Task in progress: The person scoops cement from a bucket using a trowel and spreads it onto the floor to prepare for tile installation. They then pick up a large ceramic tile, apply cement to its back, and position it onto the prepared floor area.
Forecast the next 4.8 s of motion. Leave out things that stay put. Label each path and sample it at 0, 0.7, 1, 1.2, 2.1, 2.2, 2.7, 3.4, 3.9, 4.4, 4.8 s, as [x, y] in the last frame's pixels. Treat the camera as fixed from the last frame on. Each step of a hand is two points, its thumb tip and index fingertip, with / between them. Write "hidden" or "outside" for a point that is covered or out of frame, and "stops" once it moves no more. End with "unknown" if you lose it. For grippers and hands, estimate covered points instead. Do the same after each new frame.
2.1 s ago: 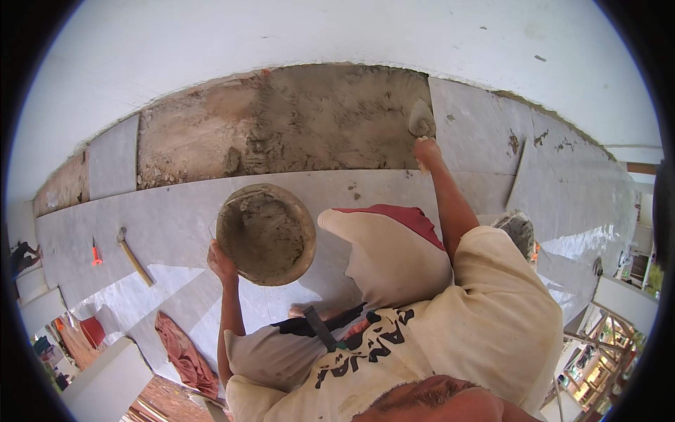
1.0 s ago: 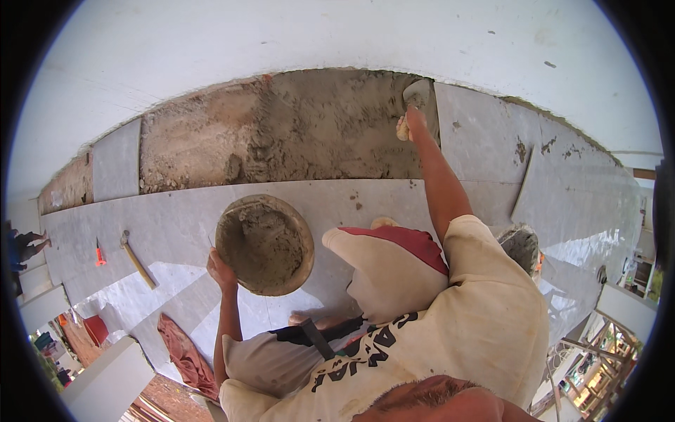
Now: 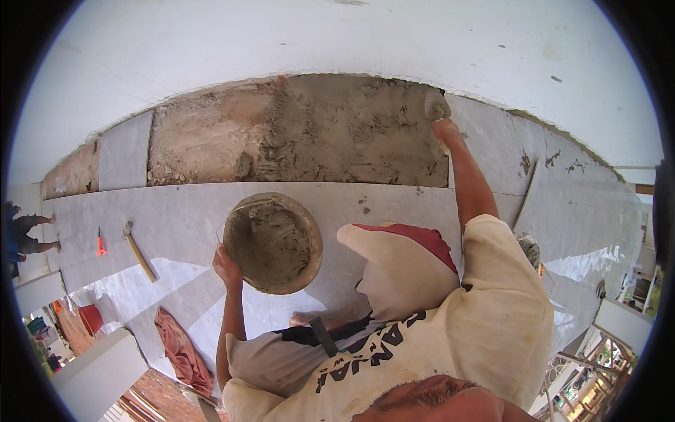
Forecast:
trowel with wooden handle: [437, 111] [435, 108] [399, 105] [375, 105] [376, 120] [371, 117] [354, 120] [321, 129] [358, 112] [390, 98] [368, 118]
right hand: [434, 124]/[437, 132] [434, 110]/[432, 118] [402, 110]/[400, 119] [377, 112]/[377, 122] [379, 126]/[376, 135] [372, 123]/[370, 132] [359, 127]/[362, 137] [328, 137]/[335, 143] [368, 122]/[377, 118] [397, 109]/[407, 111] [387, 141]/[392, 134]

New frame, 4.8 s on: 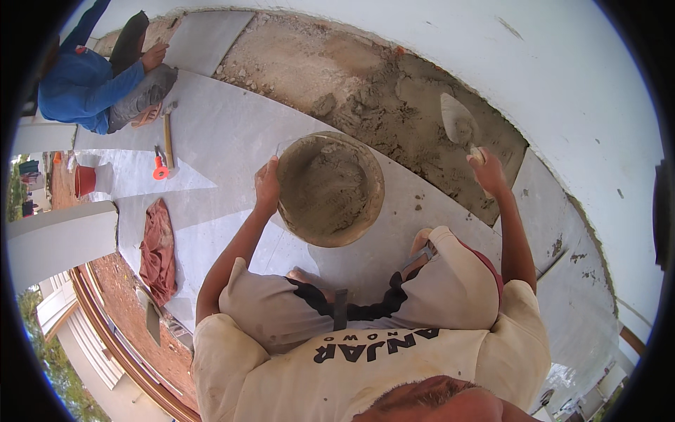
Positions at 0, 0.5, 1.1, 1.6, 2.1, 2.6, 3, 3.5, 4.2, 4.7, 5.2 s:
cement bucket with wire handle: [329, 189] [354, 191] [363, 210] [342, 188] [337, 183] [339, 182] [332, 180] [333, 180] [320, 178] [310, 181] [306, 184]
trowel with wooden handle: [463, 129] [371, 153] [397, 189] [360, 197] [380, 159] [358, 198] [363, 162] [344, 200] [371, 161] [426, 87] [417, 89]
left hand: [273, 158]/[285, 165] [320, 143]/[319, 159] [331, 158]/[325, 175] [303, 146]/[300, 165] [298, 143]/[298, 161] [299, 145]/[300, 162] [284, 145]/[286, 163] [285, 146]/[285, 166] [260, 155]/[272, 166] [249, 167]/[264, 171] [246, 172]/[260, 177]
right hand: [470, 157]/[475, 154] [405, 179]/[398, 161] [410, 217]/[411, 200] [390, 215]/[387, 199] [417, 191]/[418, 172] [382, 216]/[380, 200] [405, 194]/[403, 173] [368, 219]/[370, 212] [408, 190]/[404, 184] [438, 105]/[445, 90] [432, 105]/[439, 98]

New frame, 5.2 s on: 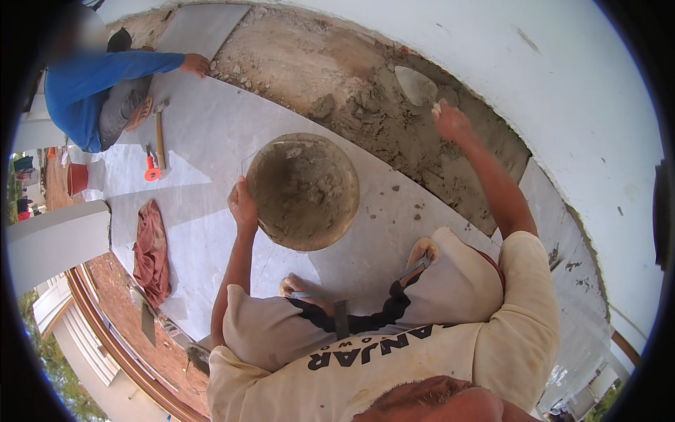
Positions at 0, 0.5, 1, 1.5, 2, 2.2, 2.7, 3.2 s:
trowel with wooden handle: [422, 92] [427, 78] [425, 74] [445, 95] [412, 121] [420, 99] [399, 113] [393, 115]
right hand: [437, 110]/[444, 103] [438, 90]/[446, 87] [436, 84]/[443, 95] [449, 103]/[454, 116] [423, 128]/[429, 139] [430, 109]/[432, 121] [406, 125]/[414, 136] [406, 129]/[414, 139]

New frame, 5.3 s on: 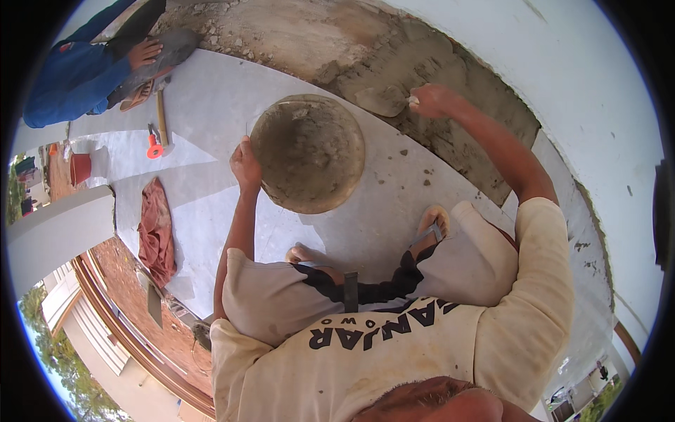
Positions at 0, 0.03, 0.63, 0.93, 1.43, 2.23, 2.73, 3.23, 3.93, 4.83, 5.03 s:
cement bucket with wire handle: [307, 154] [306, 153] [306, 155] [307, 155] [305, 155] [298, 156] [302, 160] [302, 158] [303, 158] [311, 151] [337, 144]
trowel with wooden handle: [390, 101] [390, 101] [382, 98] [406, 114] [421, 161] [428, 100] [426, 119] [394, 89] [440, 121] [462, 82] [424, 107]
left hand: [246, 137]/[256, 151] [245, 137]/[256, 151] [243, 138]/[257, 147] [243, 139]/[257, 147] [243, 138]/[256, 147] [240, 145]/[248, 152] [242, 147]/[252, 155] [241, 144]/[249, 152] [242, 146]/[252, 154] [257, 133]/[273, 126] [297, 109]/[307, 102]
right hand: [414, 105]/[419, 99] [417, 106]/[421, 100] [410, 102]/[413, 95] [438, 126]/[438, 117] [456, 175]/[457, 156] [450, 122]/[453, 111] [466, 121]/[457, 116] [436, 91]/[426, 85] [477, 123]/[473, 119] [479, 112]/[484, 102] [467, 134]/[465, 114]

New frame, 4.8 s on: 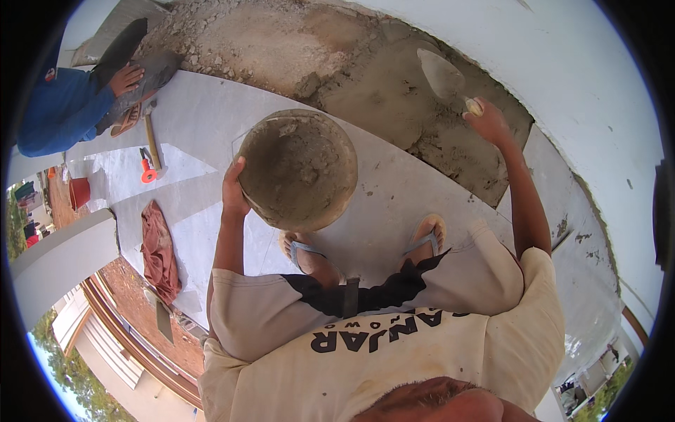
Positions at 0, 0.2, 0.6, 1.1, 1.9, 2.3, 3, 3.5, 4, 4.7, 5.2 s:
cement bucket with wire handle: [297, 170] [319, 164] [348, 173] [343, 171] [334, 171] [341, 173] [299, 163] [293, 167] [289, 165] stops
trowel with wooden handle: [449, 84] [408, 119] [384, 167] [359, 192] [383, 154] [366, 184] [435, 146] [452, 159] [461, 103] [469, 80] [462, 98]
left hand: [242, 157]/[258, 148] [277, 133]/[287, 123] [336, 137]/[340, 122] [319, 134]/[325, 119] [314, 139]/[321, 125] [319, 137]/[325, 123] [247, 137]/[258, 130] [241, 141]/[253, 137] stops
right hand: [468, 115]/[474, 104] [454, 144]/[451, 122] [420, 186]/[413, 170] [391, 216]/[384, 196] [422, 188]/[420, 169] [398, 206]/[395, 194] [458, 189]/[463, 169] [474, 181]/[481, 166] [478, 126]/[486, 114] [483, 101]/[490, 94] [464, 106]/[460, 116]

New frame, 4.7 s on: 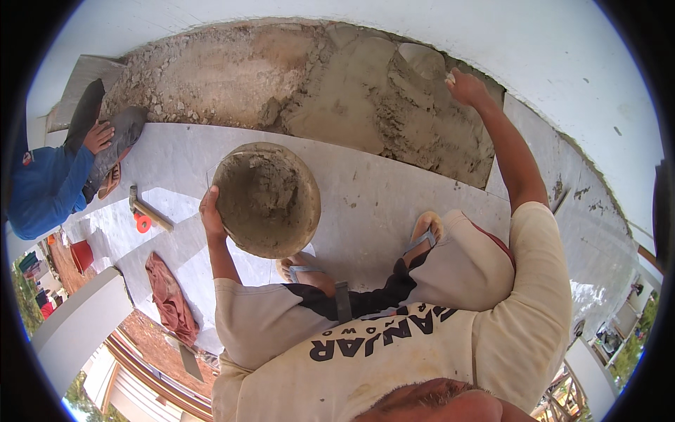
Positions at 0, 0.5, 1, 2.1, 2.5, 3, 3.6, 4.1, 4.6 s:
trowel with wooden handle: [429, 65] [425, 87] [403, 97] [451, 156] [449, 102] [442, 97] [457, 84] [420, 78] [391, 64]
right hand: [447, 83]/[454, 73] [429, 95]/[427, 106] [423, 117]/[430, 121] [488, 167]/[479, 152] [482, 123]/[477, 108] [474, 115]/[470, 103] [467, 108]/[472, 110] [411, 92]/[413, 98] [396, 80]/[408, 81]

